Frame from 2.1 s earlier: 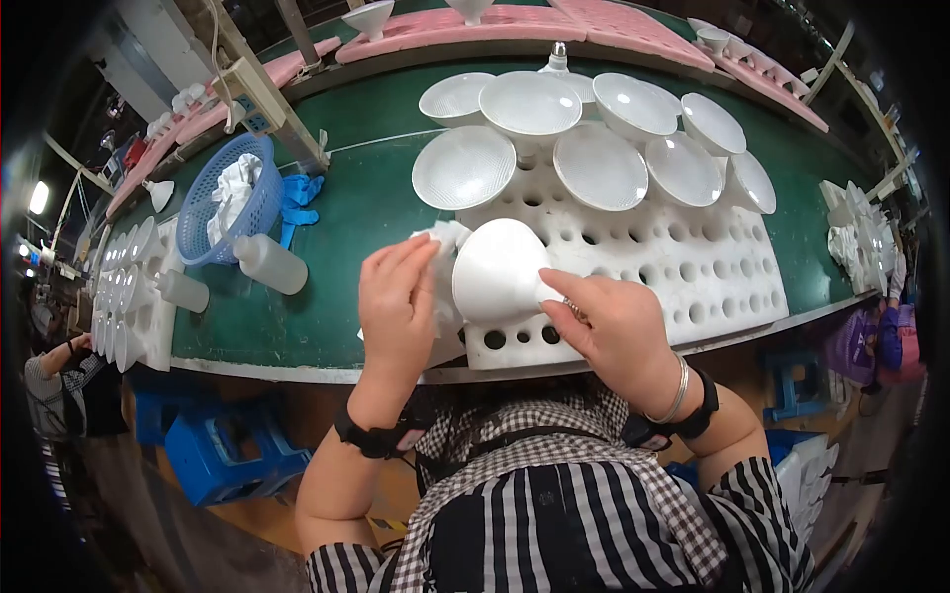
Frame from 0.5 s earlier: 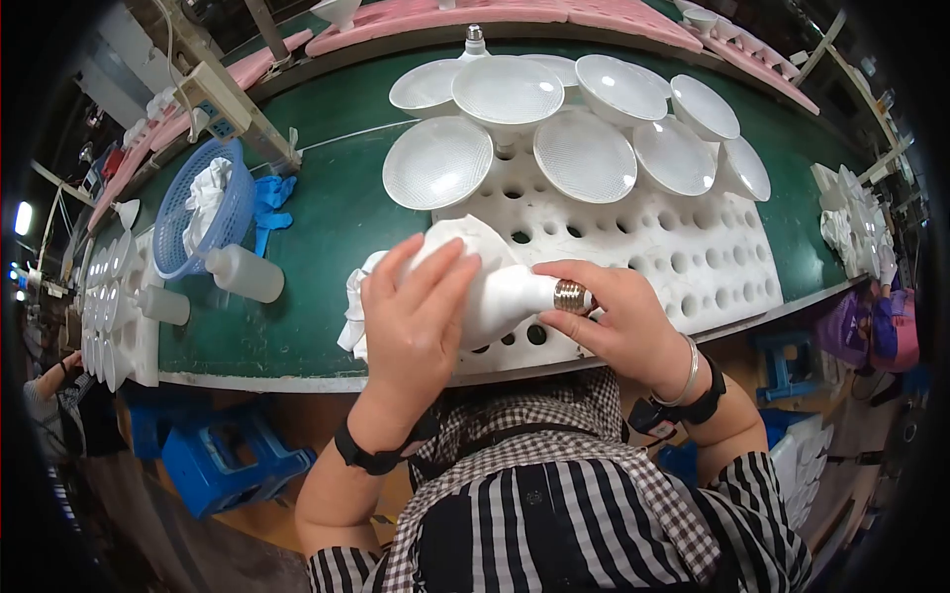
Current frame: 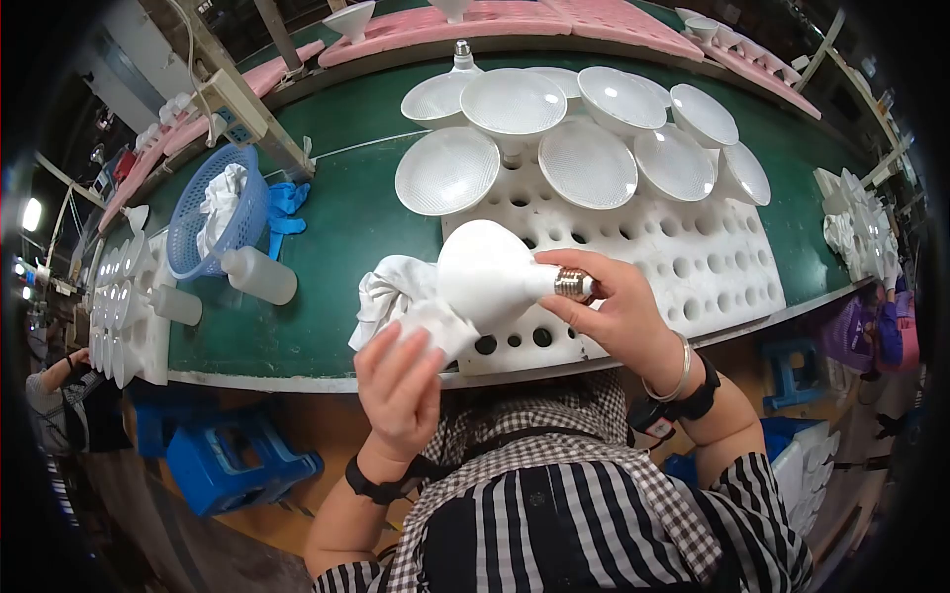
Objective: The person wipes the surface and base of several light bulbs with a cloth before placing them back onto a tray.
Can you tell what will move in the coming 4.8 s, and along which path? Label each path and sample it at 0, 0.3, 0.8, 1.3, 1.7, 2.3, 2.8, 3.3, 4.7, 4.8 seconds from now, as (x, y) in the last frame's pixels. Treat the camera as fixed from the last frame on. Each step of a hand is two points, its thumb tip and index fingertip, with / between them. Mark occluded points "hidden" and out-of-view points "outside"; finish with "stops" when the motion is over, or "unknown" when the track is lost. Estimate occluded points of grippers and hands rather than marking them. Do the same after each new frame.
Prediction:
white funnel-shaped light bulb: (497, 276) (517, 311) (520, 299) (546, 297) (561, 303) (581, 293) (581, 296) outside (372, 72) (372, 72)
small white wiping cloth: (433, 329) (463, 284) (462, 261) (454, 255) (454, 256) (512, 354) (487, 329) (481, 334) (465, 336) (465, 337)
left hand: (437, 372)/(443, 350) (453, 334)/(447, 289) (446, 295)/(449, 260) (443, 293)/(439, 254) (447, 293)/(450, 258) (497, 387)/(517, 361) (482, 359)/(494, 331) (463, 358)/(479, 336) (441, 361)/(460, 337) (441, 360)/(460, 337)
right hand: (540, 301)/(541, 263) (510, 314)/(509, 277) (517, 317)/(513, 280) (585, 347)/(591, 319) (608, 353)/(613, 334) (627, 326)/(632, 298) (630, 332)/(638, 302) outside (495, 302)/(501, 250) (495, 269)/(511, 217)

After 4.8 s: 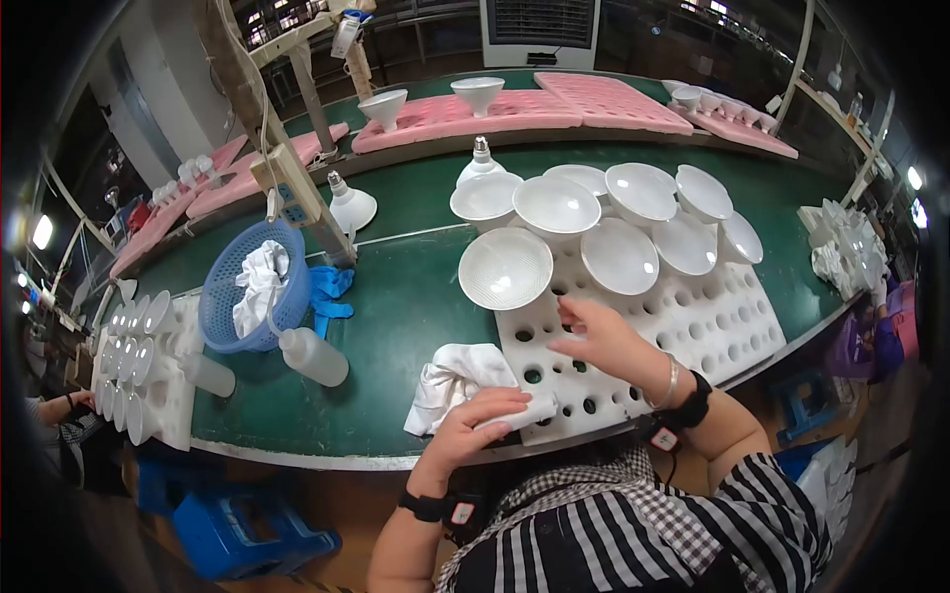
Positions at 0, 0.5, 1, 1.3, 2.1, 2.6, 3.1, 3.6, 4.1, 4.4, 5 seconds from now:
white funnel-shaped light bulb: (557, 208) (557, 208) (555, 207) (568, 214) (603, 397) (620, 368) (609, 363) (599, 373) (604, 364) (601, 371) (598, 378)
small white wiping cloth: (530, 411) (524, 408) (525, 408) (554, 413) (649, 422) (528, 338) (603, 350) (557, 325) (539, 401) (576, 354) (551, 373)
right hand: (552, 350)/(558, 305) (534, 293)/(552, 265) (531, 240)/(553, 227) (534, 248)/(538, 230) (600, 402)/(575, 380) (606, 373)/(610, 358) (607, 374)/(612, 360) (603, 378)/(609, 364) (606, 390)/(604, 378) (595, 406)/(586, 369) (607, 380)/(611, 384)

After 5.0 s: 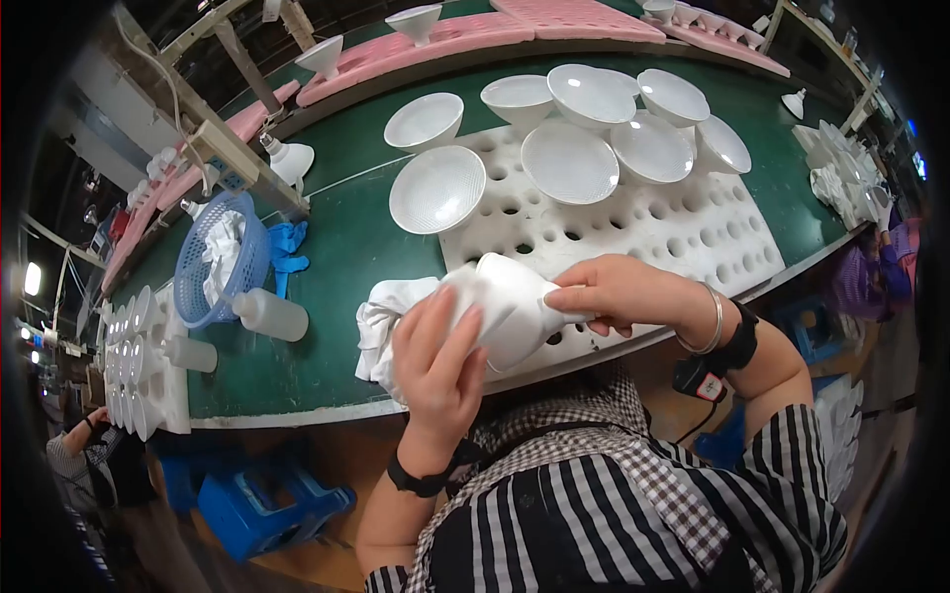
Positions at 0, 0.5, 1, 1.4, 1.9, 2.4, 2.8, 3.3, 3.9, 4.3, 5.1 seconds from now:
white funnel-shaped light bulb: (518, 308) (528, 277) (521, 287) (521, 269) (525, 257) (515, 290) (520, 301) (524, 282) (543, 289) (553, 286) (538, 290)
small white wiping cloth: (478, 304) (494, 290) (485, 265) (499, 261) (439, 261) (453, 253) (488, 278) (533, 297) (510, 269) (561, 304) (514, 287)
left hand: (476, 342)/(472, 311) (486, 320)/(492, 290) (485, 305)/(490, 264) (506, 307)/(511, 269) (455, 310)/(449, 268) (460, 295)/(457, 257) (486, 318)/(489, 283) (532, 329)/(544, 294) (502, 309)/(512, 270) (540, 330)/(566, 290) (507, 334)/(517, 291)
right hand: (550, 308)/(563, 312) (565, 309)/(554, 264) (561, 325)/(569, 289) (578, 332)/(564, 312) (580, 330)/(582, 311) (585, 350)/(575, 345) (556, 358)/(563, 308) (575, 355)/(560, 322) (580, 347)/(583, 307) (596, 360)/(595, 325) (543, 337)/(543, 292)

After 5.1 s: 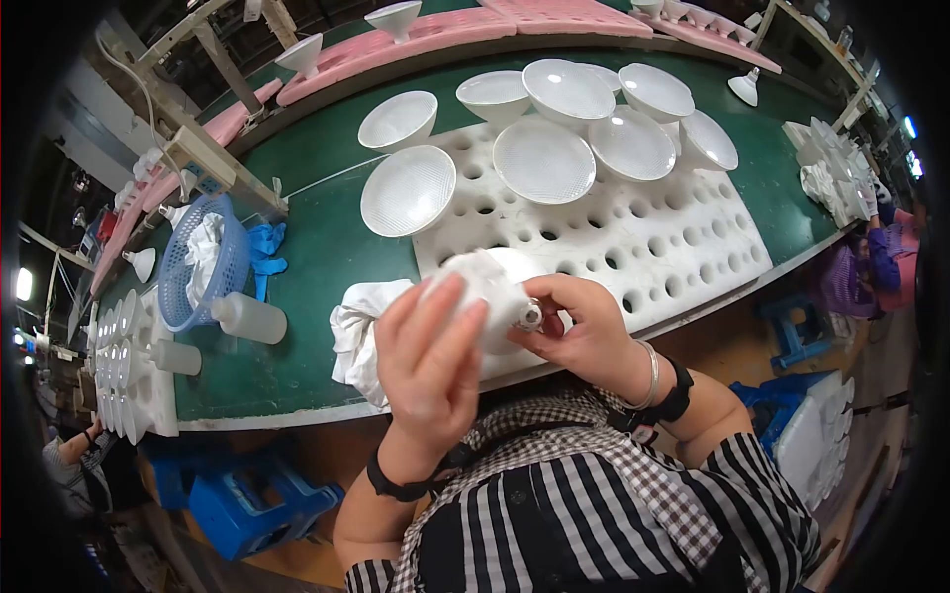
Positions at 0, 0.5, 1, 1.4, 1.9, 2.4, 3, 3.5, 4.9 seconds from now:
white funnel-shaped light bulb: (508, 294) (495, 301) (434, 45) (420, 69) (418, 94) (280, 163) stops
white funnel-shaped light bulb: (408, 190) (408, 190) (408, 190) (408, 190) (408, 190) (408, 190) (420, 186) (467, 158) (534, 242)
small white wiping cloth: (478, 294) (409, 292) (374, 333) (375, 330) (363, 342) (361, 346) (363, 347) (363, 344) (444, 302)
left hand: (473, 341)/(481, 298) (407, 317)/(405, 290) (395, 360)/(386, 337) (398, 358)/(387, 337) (389, 359)/(378, 340) (392, 363)/(380, 348) (396, 364)/(383, 350) (396, 363)/(386, 349) (474, 333)/(465, 322)
right hand: (513, 343)/(511, 297) (501, 295)/(495, 258) (430, 2)/(443, 6) (420, 36)/(426, 44) (434, 59)/(437, 63) (501, 150)/(487, 132) (462, 233)/(455, 201) (462, 199)/(463, 187) (507, 352)/(490, 354)

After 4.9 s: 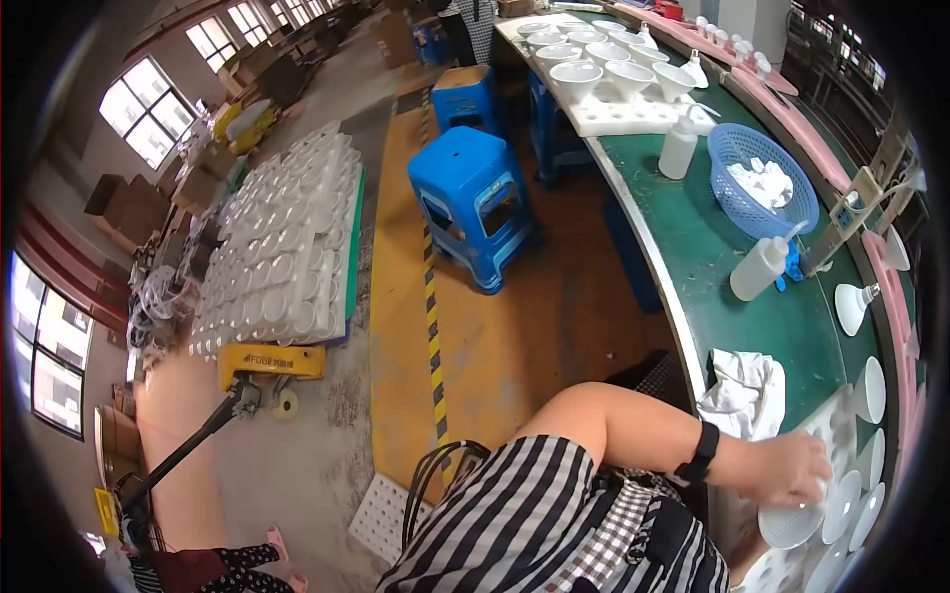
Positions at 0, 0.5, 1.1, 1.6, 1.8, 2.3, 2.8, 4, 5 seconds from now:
white funnel-shaped light bulb: (791, 516) (798, 485) (763, 531) (768, 537) (778, 538) (786, 538) (777, 533) (787, 535) (787, 540)
small white wiping cloth: (812, 489) (812, 496) (812, 503) (821, 496) (814, 510) (796, 530) (780, 550) (795, 528) (798, 541)
left hand: (790, 511)/(797, 504) (769, 553)/(777, 539) (804, 496)/(814, 495) (799, 505)/(816, 509) (793, 513)/(814, 510) (777, 525)/(797, 529) (769, 540)/(785, 546) (780, 526)/(799, 527) (781, 537)/(798, 543)
right hand: (695, 495)/(693, 480) (693, 484)/(691, 466) (758, 510)/(778, 491) (753, 521)/(780, 500) (762, 519)/(782, 504) (766, 523)/(783, 512) (763, 521)/(780, 501) (769, 518)/(784, 511) (767, 526)/(783, 514)

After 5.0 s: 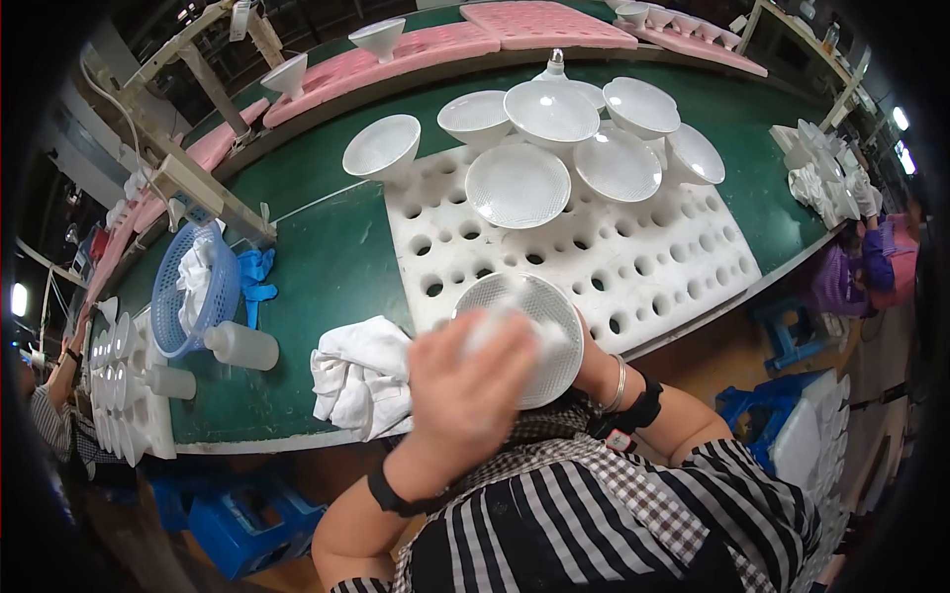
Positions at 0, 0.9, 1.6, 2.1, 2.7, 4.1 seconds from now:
white funnel-shaped light bulb: (520, 338) (523, 340) (535, 346) (530, 309) (599, 279) (609, 290)
small white wiping cloth: (520, 326) (479, 278) (560, 303) (577, 330) (701, 329) (630, 269)
left hand: (504, 364)/(520, 333) (473, 295)/(475, 267) (517, 324)/(526, 286) (553, 371)/(567, 340) (687, 358)/(699, 333) (623, 319)/(624, 280)
right hand: (506, 348)/(497, 316) (498, 347)/(491, 310) (504, 355)/(497, 318) (519, 342)/(513, 305) (613, 324)/(619, 307) (625, 301)/(625, 291)

